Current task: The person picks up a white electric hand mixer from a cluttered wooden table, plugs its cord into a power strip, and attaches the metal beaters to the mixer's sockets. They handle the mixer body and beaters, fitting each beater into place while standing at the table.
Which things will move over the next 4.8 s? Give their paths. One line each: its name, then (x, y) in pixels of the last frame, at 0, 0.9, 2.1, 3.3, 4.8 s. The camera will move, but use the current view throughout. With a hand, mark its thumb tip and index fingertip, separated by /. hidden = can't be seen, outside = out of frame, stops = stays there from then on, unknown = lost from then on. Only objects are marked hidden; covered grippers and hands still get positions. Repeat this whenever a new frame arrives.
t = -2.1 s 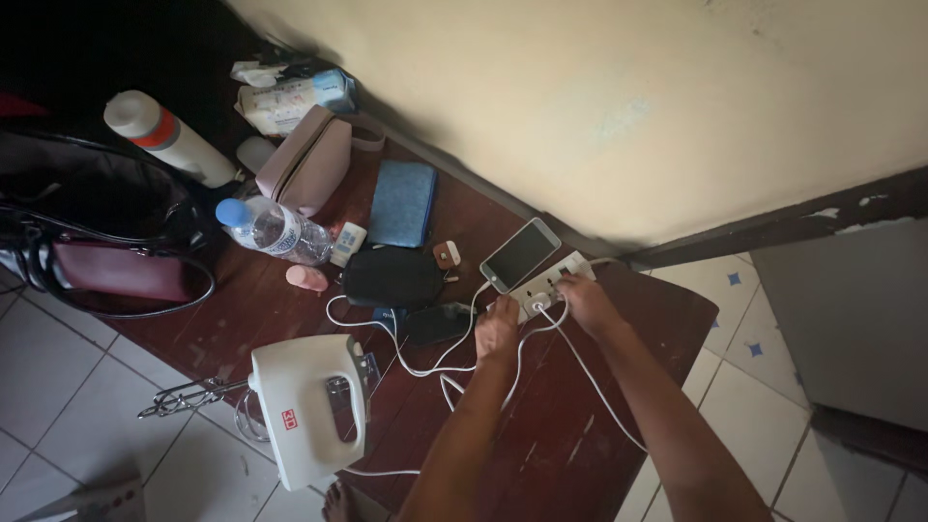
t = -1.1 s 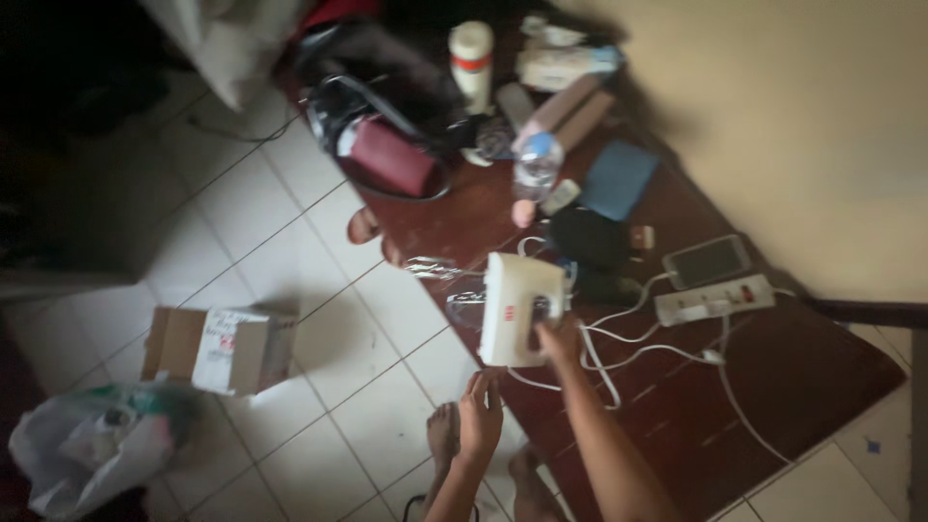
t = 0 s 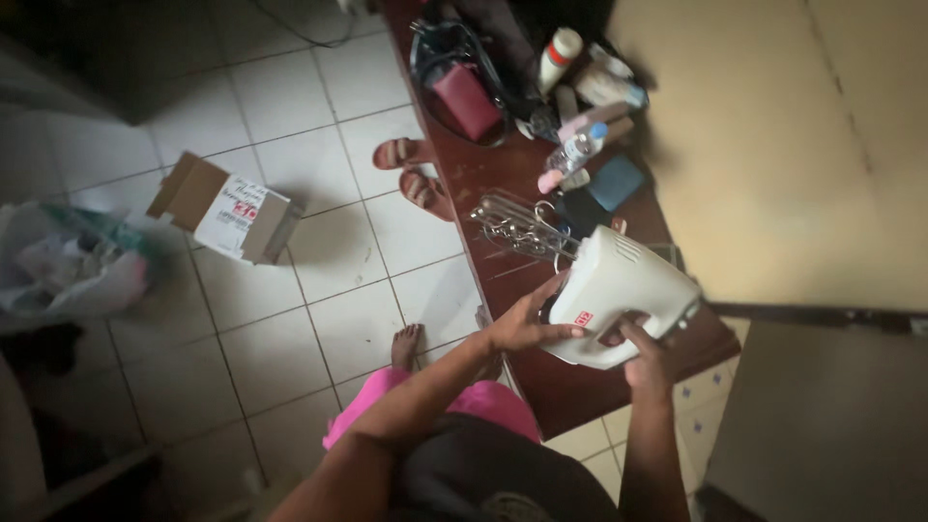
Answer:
white electric hand mixer: (621, 294) (697, 257) (637, 172) (645, 15) (532, 1)
metal spiral beater: (519, 218) (550, 119) (535, 60) outside outside
metal spiral beater: (515, 232) (538, 141) (521, 74) outside outside
left hand: (577, 338)/(574, 269) (606, 297)/(611, 209) (563, 128)/(588, 147) (619, 116)/(584, 52) (463, 94)/(470, 93)
right hand: (625, 323)/(634, 311) (690, 288)/(691, 263) (689, 229)/(671, 239) (694, 129)/(680, 137) outside

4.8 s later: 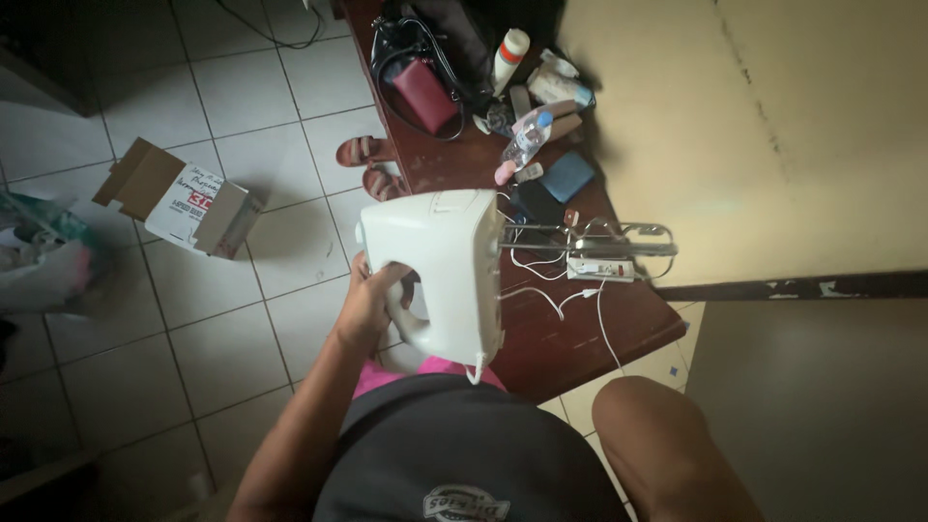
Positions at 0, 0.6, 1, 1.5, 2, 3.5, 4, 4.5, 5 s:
white electric hand mixer: (442, 273) (449, 256) (444, 265) (451, 303) (387, 279) (396, 295) (402, 297) (413, 295) (426, 289)
metal spiral beater: (594, 248) (584, 257) (579, 274) (582, 297) (688, 248) (466, 217) (470, 219) (470, 192) (470, 192)
metal spiral beater: (592, 229) (570, 225) (569, 244) (557, 275) (490, 206) (481, 253) (490, 257) (497, 255) (502, 249)
left hand: (404, 266)/(411, 264) (414, 243)/(423, 238) (409, 252)/(421, 247) (422, 294)/(429, 280) (362, 291)/(372, 267) (374, 298)/(379, 290) (383, 301)/(388, 291) (390, 301)/(393, 291) (400, 289)/(407, 280)
right hand: (571, 421)/(588, 367) (588, 294)/(603, 219) (577, 315)/(591, 252) (588, 323)/(578, 291) (694, 289)/(704, 252) (468, 205)/(456, 200) (472, 210)/(469, 213) (535, 230)/(535, 215) (490, 265)/(489, 261)

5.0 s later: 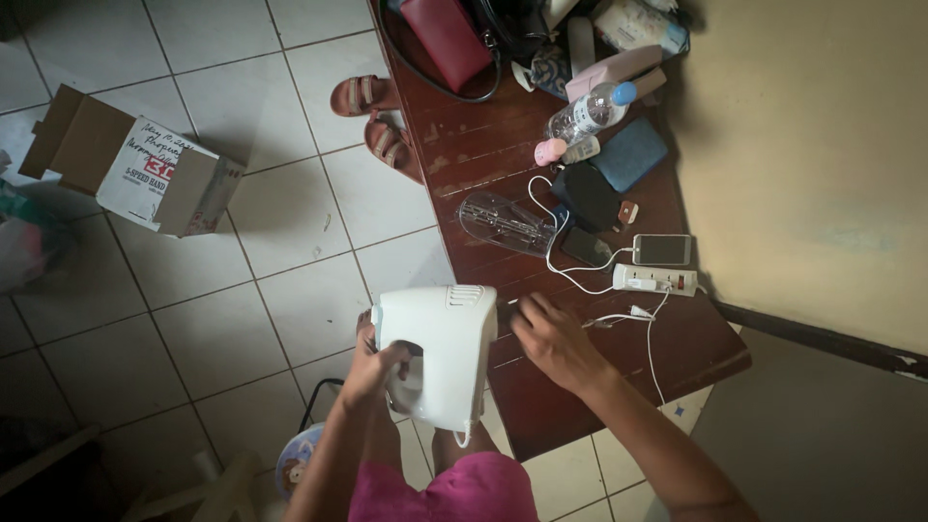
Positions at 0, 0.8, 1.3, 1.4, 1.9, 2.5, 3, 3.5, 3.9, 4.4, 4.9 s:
white electric hand mixer: (438, 351) (442, 357) (449, 370) (444, 365) (448, 372) (443, 365) (320, 298) (406, 315) (421, 310) (459, 281) (551, 237)
metal spiral beater: (544, 309) (571, 334) (569, 363) (563, 360) (556, 371) (576, 376) (666, 309) (500, 217) (485, 214) (494, 212) hidden
left hand: (405, 350)/(414, 337) (406, 349)/(412, 343) (410, 360)/(420, 354) (408, 355)/(416, 346) (408, 362)/(414, 359) (411, 351)/(418, 347) (300, 317)/(305, 305) (377, 324)/(382, 317) (398, 327)/(399, 316) (464, 309)/(448, 301) (596, 283)/(553, 246)
right hand: (526, 329)/(525, 325) (530, 345)/(525, 331) (533, 358)/(528, 369) (530, 356)/(533, 364) (544, 384)/(551, 386) (533, 359)/(540, 381) (672, 349)/(657, 357) (553, 217)/(541, 208) (512, 208)/(503, 205) (475, 324)/(471, 282) (565, 243)/(574, 232)

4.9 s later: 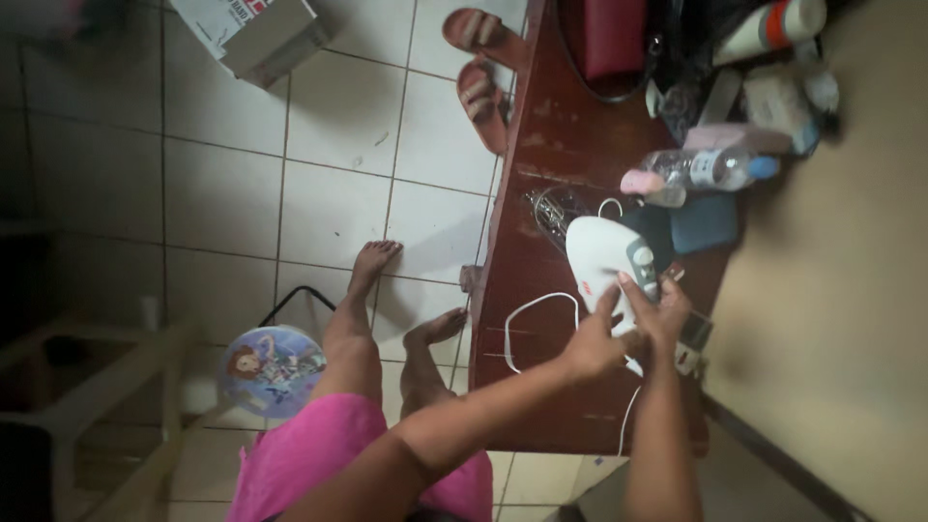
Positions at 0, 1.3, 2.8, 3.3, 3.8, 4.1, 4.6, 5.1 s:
white electric hand mixer: (612, 268) (587, 235) (584, 227) (610, 225) (639, 236) (635, 235) (629, 240) (624, 235)
left hand: (640, 332)/(612, 278) (523, 319)/(523, 301) (515, 325)/(512, 308) (517, 311)/(516, 296) (517, 307)/(515, 291) (518, 307)/(515, 291) (514, 313)/(512, 296) (527, 325)/(524, 309)
right hand: (621, 279)/(631, 273) (594, 242)/(604, 239) (581, 220)/(590, 235) (612, 211)/(618, 223) (648, 232)/(652, 242) (635, 229)/(637, 237) (625, 233)/(628, 243) (621, 227)/(628, 237)

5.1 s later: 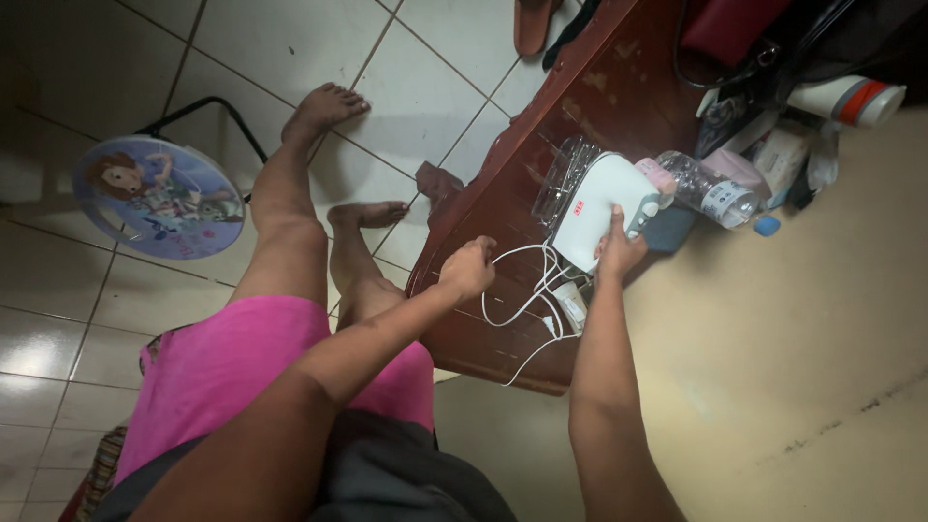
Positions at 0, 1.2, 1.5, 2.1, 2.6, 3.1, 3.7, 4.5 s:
white electric hand mixer: (603, 209) (572, 170) (562, 161) (573, 174) (570, 173) stops
white mixer power cord with plug: (550, 325) (568, 335) (567, 336) (561, 333) (559, 334) (549, 328) (528, 320) (567, 290)
left hand: (488, 261)/(489, 243) (567, 220)/(592, 166) (557, 209)/(573, 167) (584, 208)/(582, 190) (587, 212)/(579, 187) (571, 211)/(562, 176) (508, 279)/(494, 242) (538, 270)/(535, 288)
right hand: (616, 207)/(614, 218) (532, 241)/(533, 230) (536, 242)/(542, 231) (530, 231)/(530, 221) (502, 261)/(527, 249) (532, 296)/(547, 295) (523, 316)/(522, 316) (535, 304)/(546, 293)

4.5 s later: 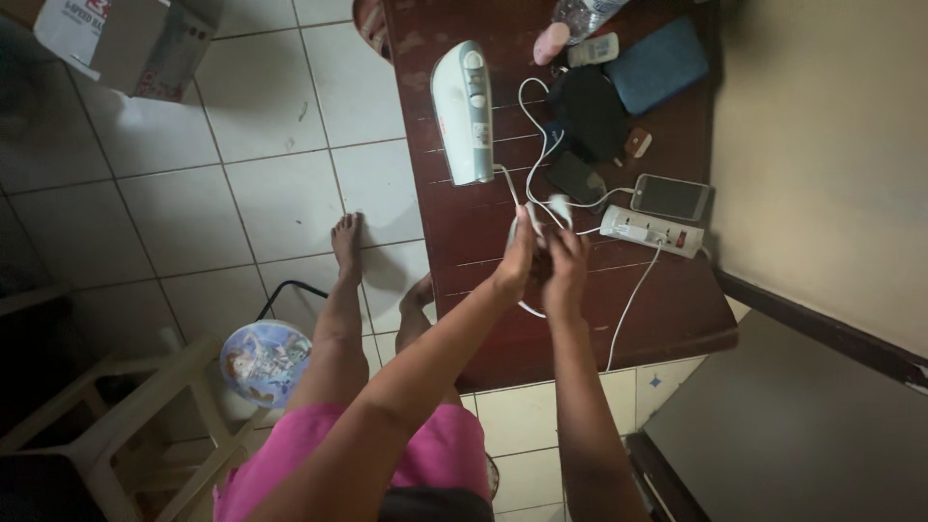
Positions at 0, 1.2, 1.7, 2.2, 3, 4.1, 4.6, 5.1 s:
white electric hand mixer: (464, 113) (407, 91) (385, 136) (425, 127) (468, 106) (485, 119) (488, 116) (480, 111)
white mixer power cord with plug: (558, 209) (628, 139) (477, 63) (499, 83) (529, 106) (557, 200) stops
left hand: (522, 215)/(559, 234) (382, 104)/(391, 114) (355, 144)/(365, 160) (403, 120)/(412, 138) (483, 99)/(483, 127) (414, 172)/(418, 164) (388, 226)/(388, 220) (370, 227)/(372, 219)
right hand: (547, 249)/(545, 229) (605, 180)/(599, 157) (498, 81)/(499, 89) (517, 92)/(510, 100) (543, 105)/(529, 112) (478, 103)/(511, 86) (496, 100)/(505, 90) (491, 95)/(498, 87)

